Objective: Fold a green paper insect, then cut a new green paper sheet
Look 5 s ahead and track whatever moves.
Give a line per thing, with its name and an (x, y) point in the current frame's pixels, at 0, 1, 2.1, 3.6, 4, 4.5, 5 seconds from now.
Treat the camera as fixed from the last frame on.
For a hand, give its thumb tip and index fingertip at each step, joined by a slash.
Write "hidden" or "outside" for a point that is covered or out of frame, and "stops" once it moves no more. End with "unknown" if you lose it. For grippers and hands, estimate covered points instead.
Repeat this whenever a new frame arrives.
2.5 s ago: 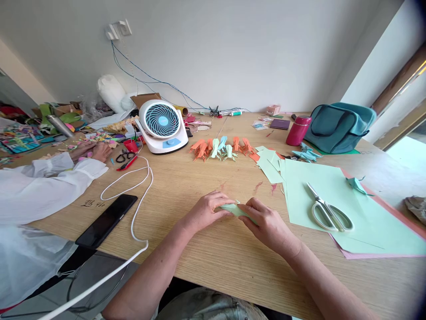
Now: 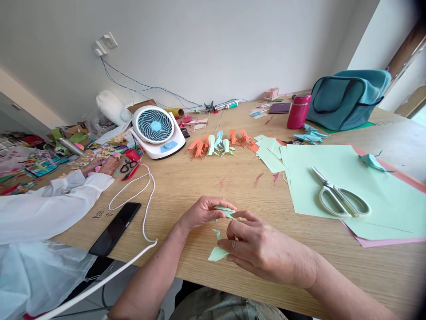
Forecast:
light green paper insect: (221, 233) (241, 201) (235, 205) (236, 204) (238, 206) stops
left hand: (227, 216)/(236, 211) (226, 203)/(229, 195) (231, 212)/(236, 200) (230, 211)/(234, 197) (229, 213)/(234, 199) (231, 214)/(235, 199) (232, 215)/(236, 201)
right hand: (230, 253)/(223, 248) (246, 206)/(238, 200) (246, 211)/(242, 207) (244, 209)/(235, 203) (241, 207)/(240, 203) (243, 209)/(237, 203) (242, 211)/(237, 204)

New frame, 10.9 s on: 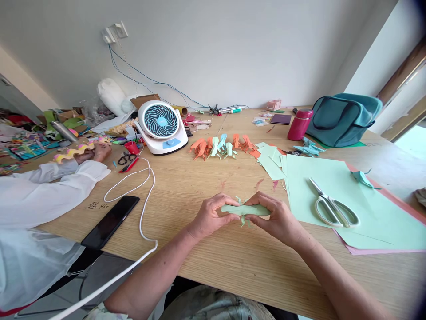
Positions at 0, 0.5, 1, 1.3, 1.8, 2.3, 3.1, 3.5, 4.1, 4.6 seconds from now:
light green paper insect: (244, 211) (244, 210) (243, 211) (243, 211) (241, 212) (242, 212) (240, 198) (242, 199) (242, 202) (242, 202)
left hand: (241, 219)/(239, 208) (241, 218)/(239, 208) (243, 220)/(240, 209) (242, 219)/(239, 209) (243, 219)/(239, 211) (240, 219)/(242, 210) (236, 211)/(234, 202) (238, 205)/(231, 200) (230, 203)/(231, 207) (230, 202)/(232, 205)
right hand: (247, 215)/(246, 209) (248, 215)/(247, 209) (247, 213)/(247, 209) (247, 215)/(246, 209) (250, 214)/(246, 209) (249, 214)/(247, 209) (258, 197)/(258, 179) (258, 197)/(256, 182) (259, 200)/(255, 199) (263, 198)/(258, 198)

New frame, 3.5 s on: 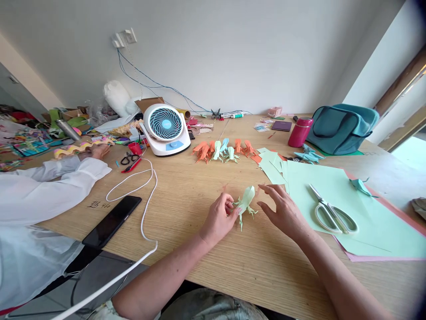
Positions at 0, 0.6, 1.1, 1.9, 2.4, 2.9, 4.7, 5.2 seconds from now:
light green paper insect: (245, 202) (245, 206) (245, 206) (245, 206) (246, 206) (252, 200) (246, 153) (246, 153)
left hand: (240, 209)/(234, 203) (233, 206)/(233, 210) (233, 205)/(234, 208) (232, 208)/(234, 212) (246, 215)/(241, 212) (249, 216)/(247, 207) (242, 196)/(246, 195) (248, 161)/(243, 157)
right hand: (259, 201)/(259, 186) (261, 203)/(257, 203) (265, 202)/(260, 202) (265, 219)/(263, 222) (265, 219)/(263, 220) (286, 217)/(281, 219) unknown

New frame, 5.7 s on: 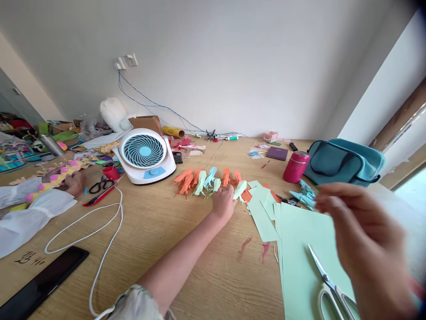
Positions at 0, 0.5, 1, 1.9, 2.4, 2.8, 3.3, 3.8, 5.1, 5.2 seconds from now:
light green paper insect: (240, 189) (250, 220) (252, 220) (247, 217) (248, 217) (249, 219) (250, 215) (250, 218) (252, 223) (251, 223)
left hand: (235, 201)/(234, 193) (246, 222)/(246, 217) (246, 224)/(248, 219) (244, 221)/(245, 212) (244, 221)/(244, 213) (246, 223)/(244, 216) (240, 217)/(240, 211) (242, 222)/(243, 216) (246, 230)/(250, 225) (246, 229)/(250, 224)
right hand: (306, 205)/(300, 194) (261, 220)/(250, 213) (257, 221)/(251, 217) (253, 220)/(248, 216) (256, 221)/(253, 220) (260, 216)/(258, 218) (259, 225)/(253, 212) (253, 222)/(250, 215) (258, 218)/(256, 223) (258, 219)/(255, 222)

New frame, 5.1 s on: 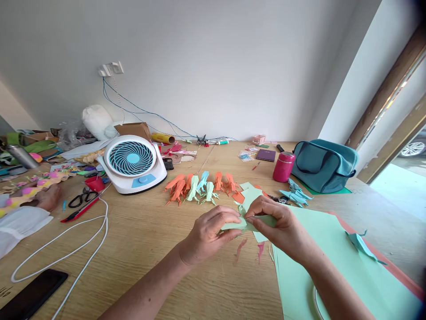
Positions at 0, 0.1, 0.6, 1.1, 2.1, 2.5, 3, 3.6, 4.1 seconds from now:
light green paper insect: (244, 223) (244, 223) (243, 218) (246, 225) (242, 222) (243, 221) (243, 222) (228, 219) (227, 222)
left hand: (239, 230)/(243, 225) (239, 229)/(243, 224) (238, 225)/(239, 219) (243, 231)/(244, 224) (240, 228)/(241, 221) (239, 227)/(242, 221) (240, 226)/(240, 221) (223, 224)/(220, 230) (214, 228)/(216, 231)
right hand: (251, 217)/(249, 222) (251, 218)/(248, 221) (251, 224)/(242, 213) (254, 223)/(252, 224) (253, 227)/(241, 217) (251, 229)/(241, 215) (249, 228)/(241, 214) (258, 219)/(249, 206) (240, 233)/(238, 236)

